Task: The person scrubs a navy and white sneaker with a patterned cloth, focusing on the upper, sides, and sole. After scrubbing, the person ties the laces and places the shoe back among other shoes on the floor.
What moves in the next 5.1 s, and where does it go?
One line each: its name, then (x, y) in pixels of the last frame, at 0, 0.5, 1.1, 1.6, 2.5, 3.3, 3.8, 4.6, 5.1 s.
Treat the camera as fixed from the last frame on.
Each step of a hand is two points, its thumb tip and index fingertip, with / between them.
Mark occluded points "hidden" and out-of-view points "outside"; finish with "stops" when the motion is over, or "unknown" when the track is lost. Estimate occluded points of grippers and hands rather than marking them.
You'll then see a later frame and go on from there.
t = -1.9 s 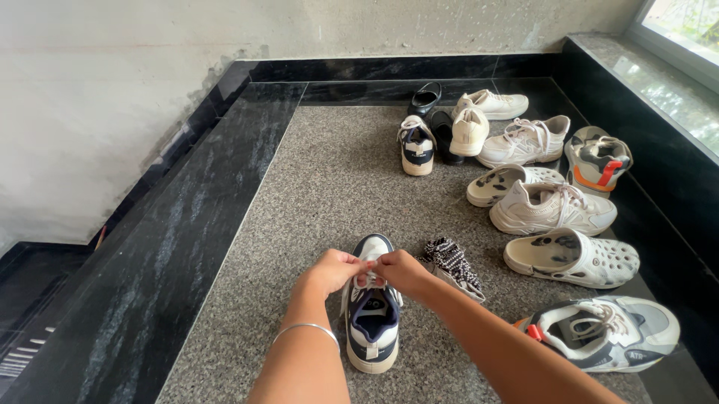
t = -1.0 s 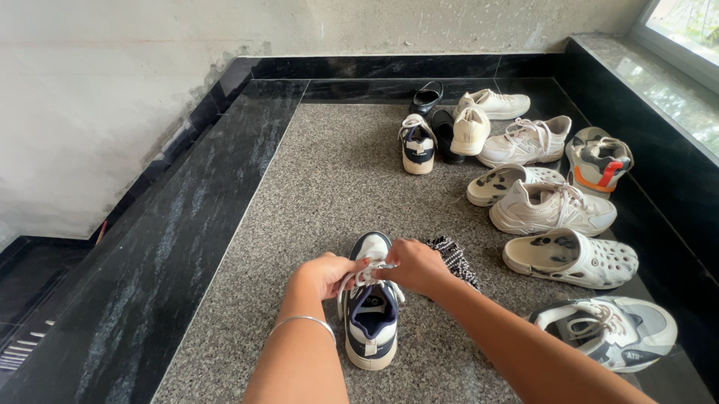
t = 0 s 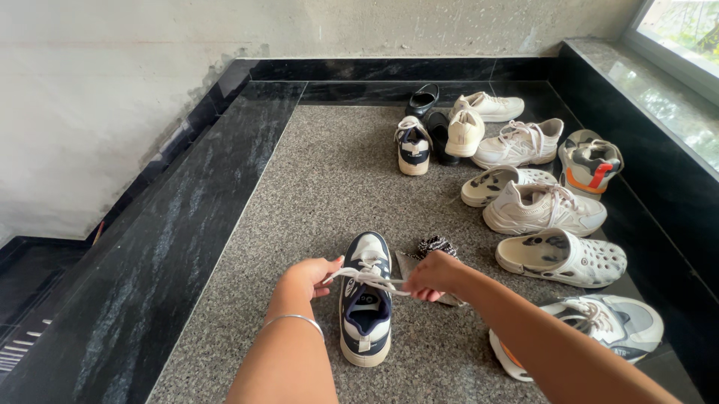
left hand: (342, 258)/(335, 272) (325, 265)/(316, 270) (344, 282)/(339, 278) (350, 294)/(346, 278) (352, 291)/(349, 288) (348, 271)/(347, 280) (329, 271)/(335, 273) (342, 262)/(346, 283) (350, 288)/(348, 289)
right hand: (407, 289)/(408, 292) (415, 303)/(419, 303) (394, 297)/(391, 282) (386, 272)/(368, 262) (374, 296)/(382, 290) (372, 299)/(382, 288) (373, 296)/(382, 288) (373, 291)/(381, 285) (379, 291)/(386, 288)

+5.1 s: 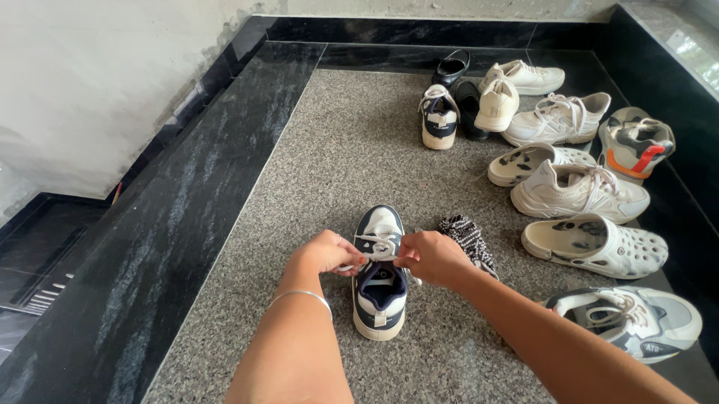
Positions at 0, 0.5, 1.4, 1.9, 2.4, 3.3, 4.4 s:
navy and white sneaker: (380, 274) (381, 271) (421, 209) (643, 265) outside outside outside
black and white patterned cloth: (469, 244) (469, 244) (469, 244) (469, 244) (469, 244) (469, 244) (520, 264)
left hand: (365, 260)/(363, 261) (369, 256)/(365, 256) (378, 198)/(359, 183) (587, 232)/(565, 202) (633, 289)/(609, 259) (581, 244)/(562, 217) (504, 247)/(491, 229)
right hand: (395, 265)/(403, 262) (395, 257)/(408, 247) (461, 215)/(467, 222) (690, 260)/(689, 281) outside outside (579, 246)/(571, 220)

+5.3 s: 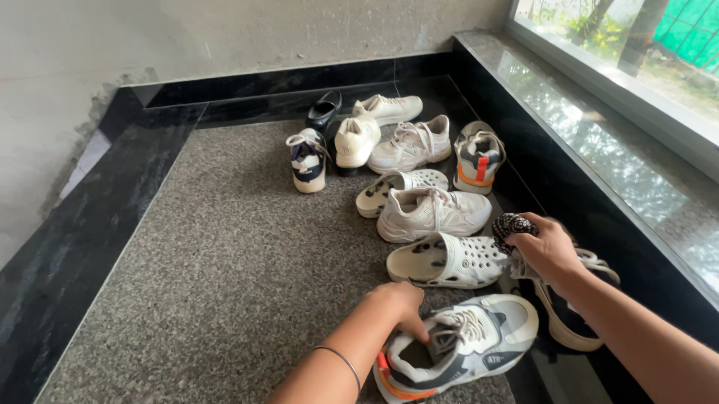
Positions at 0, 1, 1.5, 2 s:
black and white patterned cloth: (513, 236) (500, 245) (487, 252) (493, 239)
grey and white sneaker with orange heel: (458, 346) (299, 278) (296, 253) (300, 258)
left hand: (421, 341)/(408, 311) (269, 254)/(271, 256) (286, 239)/(278, 228) (428, 232)/(423, 208)
right hand: (509, 238)/(506, 220) (497, 252)/(499, 229) (485, 258)/(487, 239) (483, 243)/(485, 231)

